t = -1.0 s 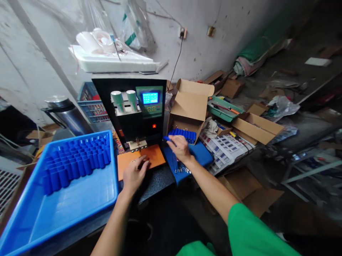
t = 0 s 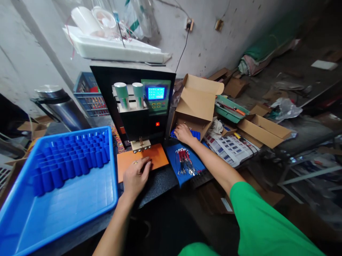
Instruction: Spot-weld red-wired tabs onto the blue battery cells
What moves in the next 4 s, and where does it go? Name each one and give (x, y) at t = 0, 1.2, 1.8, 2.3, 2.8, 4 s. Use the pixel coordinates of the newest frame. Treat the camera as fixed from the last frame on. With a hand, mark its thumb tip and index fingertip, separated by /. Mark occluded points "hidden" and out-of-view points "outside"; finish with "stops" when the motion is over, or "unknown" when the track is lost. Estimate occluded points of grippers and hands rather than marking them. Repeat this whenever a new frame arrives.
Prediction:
left hand: (150, 162)/(150, 159) (150, 161)/(149, 158) (150, 160)/(149, 158) (152, 160)/(150, 158) (151, 160)/(150, 158) (171, 172)/(168, 172)
right hand: (174, 132)/(175, 132) (179, 136)/(176, 131) (176, 132)/(173, 131) (181, 139)/(179, 138) (177, 151)/(176, 150) (175, 157)/(173, 158)

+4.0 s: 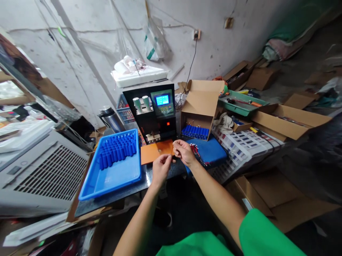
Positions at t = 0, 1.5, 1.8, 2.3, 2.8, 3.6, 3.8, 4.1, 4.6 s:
blue battery cell: hidden (121, 158) (141, 151) (156, 147) stops
red and black wire lead with tabs: (175, 153) (164, 152) (165, 149) (164, 148) (162, 146) (158, 145) stops
left hand: (173, 155)/(173, 157) (126, 158)/(123, 154) (146, 150)/(143, 147) (161, 147)/(159, 147) stops
right hand: (174, 143)/(175, 145) (163, 148)/(165, 151) (164, 145)/(166, 148) (165, 145)/(166, 148) (163, 143)/(164, 145) (158, 144)/(158, 146) stops

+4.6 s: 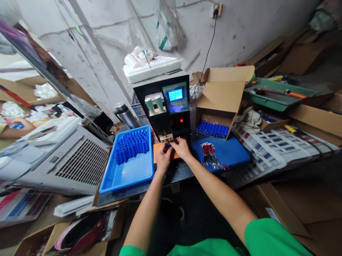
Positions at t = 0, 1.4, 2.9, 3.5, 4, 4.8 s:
red and black wire lead with tabs: (170, 143) (175, 150) (177, 145) (175, 144) (173, 143) (171, 143)
left hand: (172, 146)/(172, 143) (172, 157)/(173, 157) (168, 148)/(168, 144) (172, 146)/(172, 144) stops
right hand: (170, 141)/(170, 143) (173, 145)/(177, 149) (176, 141)/(178, 145) (176, 141)/(178, 145) (172, 140)/(174, 144) (170, 141)/(171, 145)

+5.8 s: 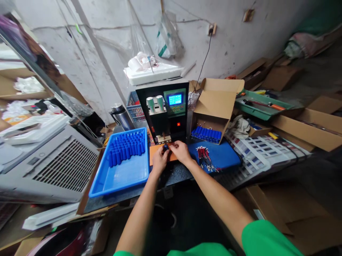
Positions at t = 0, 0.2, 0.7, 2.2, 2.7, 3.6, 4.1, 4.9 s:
blue battery cell: (165, 148) (166, 148) (178, 141) hidden hidden hidden hidden hidden
red and black wire lead with tabs: hidden hidden hidden hidden hidden (199, 135) (195, 139) (160, 169)
left hand: (168, 149)/(169, 147) (168, 149)/(169, 147) (170, 149)/(168, 145) (171, 148)/(170, 147) (171, 148)/(170, 147) (171, 148)/(170, 147) (178, 150)/(177, 148) (162, 167)/(162, 172)

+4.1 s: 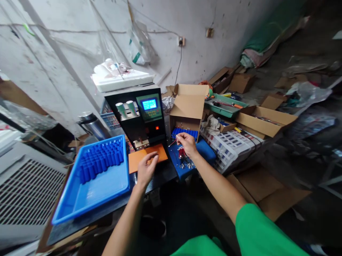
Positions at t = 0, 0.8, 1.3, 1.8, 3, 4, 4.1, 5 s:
blue battery cell: hidden hidden (91, 179) (96, 177) (146, 156) stops
red and black wire lead with tabs: (173, 143) (139, 178) (150, 164) (153, 159) (151, 153) stops
left hand: (157, 156)/(157, 154) (141, 176)/(142, 181) (97, 182)/(92, 172) (103, 175)/(96, 172) (152, 156)/(151, 154) stops
right hand: (177, 135)/(177, 138) (138, 177)/(142, 177) (147, 163)/(150, 165) (152, 155)/(154, 157) (151, 148)/(152, 151) (148, 151)/(148, 152) stops

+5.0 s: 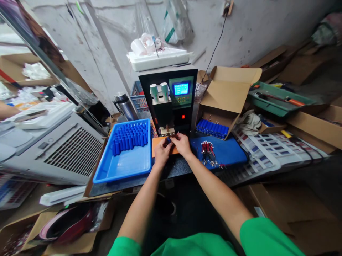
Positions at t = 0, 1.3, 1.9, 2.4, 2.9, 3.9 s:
red and black wire lead with tabs: (172, 138) (171, 139) (172, 139) (172, 141) (172, 141) (174, 147)
left hand: (173, 142)/(172, 139) (172, 143)/(172, 140) (172, 142)/(172, 140) (171, 142)/(170, 140) (173, 142)/(172, 140) (171, 149)/(172, 148)
right hand: (171, 136)/(171, 138) (170, 137)/(171, 139) (171, 139)/(172, 139) (172, 143)/(174, 144) (172, 142)/(174, 144) (173, 145)/(175, 145)

